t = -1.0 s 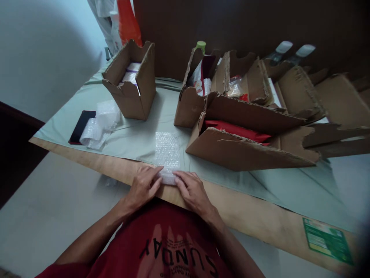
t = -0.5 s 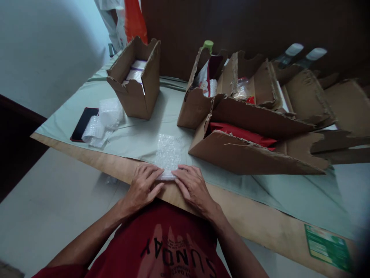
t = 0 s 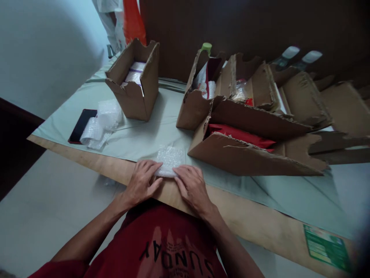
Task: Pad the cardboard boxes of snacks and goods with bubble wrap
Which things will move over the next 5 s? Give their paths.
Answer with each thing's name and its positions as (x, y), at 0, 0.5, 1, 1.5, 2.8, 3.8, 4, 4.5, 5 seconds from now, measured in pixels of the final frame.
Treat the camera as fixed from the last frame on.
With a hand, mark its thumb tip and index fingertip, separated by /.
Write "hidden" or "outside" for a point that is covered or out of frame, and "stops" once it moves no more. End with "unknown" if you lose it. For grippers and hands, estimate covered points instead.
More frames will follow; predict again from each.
bubble wrap sheet: (168, 164) (167, 164) (188, 193) outside (218, 136) (186, 146) (158, 153) (139, 153) (163, 126)
cardboard box of red snack bags: (250, 144) (250, 144) (250, 144) (250, 144) (250, 144) (227, 152) (188, 147) (148, 131) (163, 108)
left hand: (160, 175)/(163, 163) (157, 168)/(156, 160) (181, 194)/(184, 188) (219, 147)/(231, 145) (200, 154)/(192, 123) (197, 177)/(185, 157) (166, 175)/(157, 161) (152, 188)/(129, 165) (178, 163)/(156, 136)
right hand: (176, 176)/(171, 170) (175, 174)/(171, 167) (192, 204)/(188, 178) outside/(356, 141) outside (256, 187)/(247, 177) (214, 167)/(214, 158) (174, 129)/(182, 109) (182, 129)/(180, 117)

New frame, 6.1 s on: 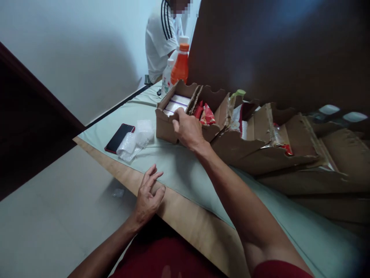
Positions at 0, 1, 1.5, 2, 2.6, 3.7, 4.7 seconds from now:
cardboard box of white and purple packs: (175, 110) (213, 195) (278, 189) stops
bubble wrap sheet: (144, 131) (144, 131) (144, 131) (147, 132) (195, 212) (204, 207) (227, 212)
left hand: (162, 185)/(163, 174) (172, 198)/(167, 185) (224, 187)/(223, 162) (144, 133)/(144, 126) (195, 207)/(186, 206) (190, 211)/(200, 199) (188, 208)/(196, 212)
right hand: (173, 121)/(173, 114) (246, 238)/(248, 210) (290, 218)/(297, 214) (269, 240)/(264, 229) (215, 217)/(215, 203) (216, 222)/(213, 207) (272, 261)/(260, 253)

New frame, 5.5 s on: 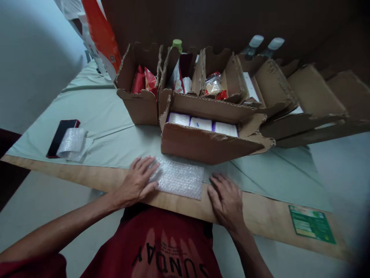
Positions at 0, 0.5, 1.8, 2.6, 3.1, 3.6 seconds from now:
bubble wrap sheet: (176, 178) (170, 185) (213, 117) (204, 119) (210, 120) (217, 123)
left hand: (155, 181)/(158, 165) (147, 180)/(143, 185) (176, 115)/(184, 103) (174, 113)/(176, 109) (179, 108)/(182, 99) (189, 113)/(188, 106)
right hand: (209, 186)/(206, 176) (196, 189)/(191, 185) (242, 130)/(247, 133) (227, 124)/(235, 123) (238, 125)/(256, 121) (260, 120)/(255, 125)

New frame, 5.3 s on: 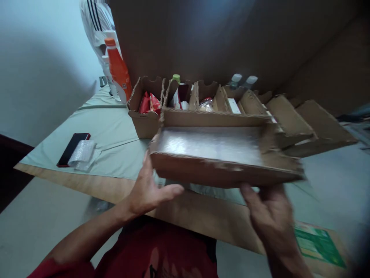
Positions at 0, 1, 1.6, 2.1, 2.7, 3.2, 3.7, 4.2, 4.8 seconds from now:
cardboard box of white and purple packs: (217, 152) (104, 120) (121, 102) stops
bubble wrap sheet: (209, 145) (104, 115) (122, 94) stops
small bubble wrap sheet: (82, 154) (82, 154) (88, 145) (116, 156) (118, 157) (117, 156) (116, 155) (114, 154) (112, 154)
smartphone with red case: (72, 148) (72, 148) (72, 148) (72, 148) (74, 144) (75, 143) (80, 142) (76, 141) (75, 142)
left hand: (181, 185)/(163, 146) (120, 155)/(93, 138) (98, 146)/(86, 135) (104, 150)/(103, 146) (83, 144)/(68, 137) (84, 143)/(68, 134) (91, 149)/(70, 132) (90, 148)/(66, 130) (89, 147)/(62, 129)
right hand: (241, 178)/(248, 155) (125, 137)/(124, 130) (131, 146)/(128, 146) (123, 157)/(117, 152) (126, 158)/(121, 154) stops

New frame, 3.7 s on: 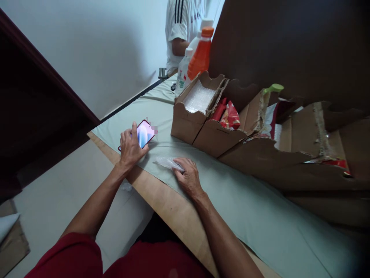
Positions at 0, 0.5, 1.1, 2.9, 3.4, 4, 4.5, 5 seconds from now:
small bubble wrap sheet: (169, 164) (168, 162) (168, 162) (167, 127) (178, 138) hidden hidden hidden
smartphone with red case: (139, 136) (138, 135) (136, 135) (132, 145) (132, 145) hidden hidden hidden
left hand: (145, 144)/(134, 123) (145, 143)/(133, 121) (143, 142)/(130, 119) (154, 130)/(154, 131) unknown
right hand: (175, 168)/(171, 161) (175, 167)/(171, 161) (175, 167)/(171, 161) (221, 202)/(213, 201) outside outside unknown

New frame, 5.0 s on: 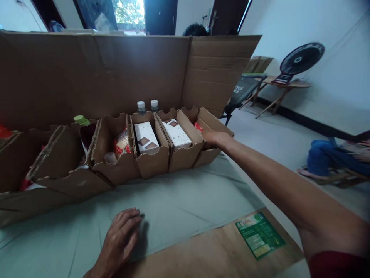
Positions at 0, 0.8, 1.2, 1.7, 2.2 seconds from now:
crumpled bubble wrap: hidden hidden (193, 110) (154, 216) (146, 223)
left hand: (136, 226)/(143, 221) (151, 220)/(157, 216) (150, 211)/(158, 202) (152, 217)/(152, 224) (137, 226)/(137, 230)
right hand: (191, 144)/(194, 139) (187, 131)/(185, 127) (201, 107)/(198, 109) (184, 142)/(183, 149) (171, 151)/(175, 153)

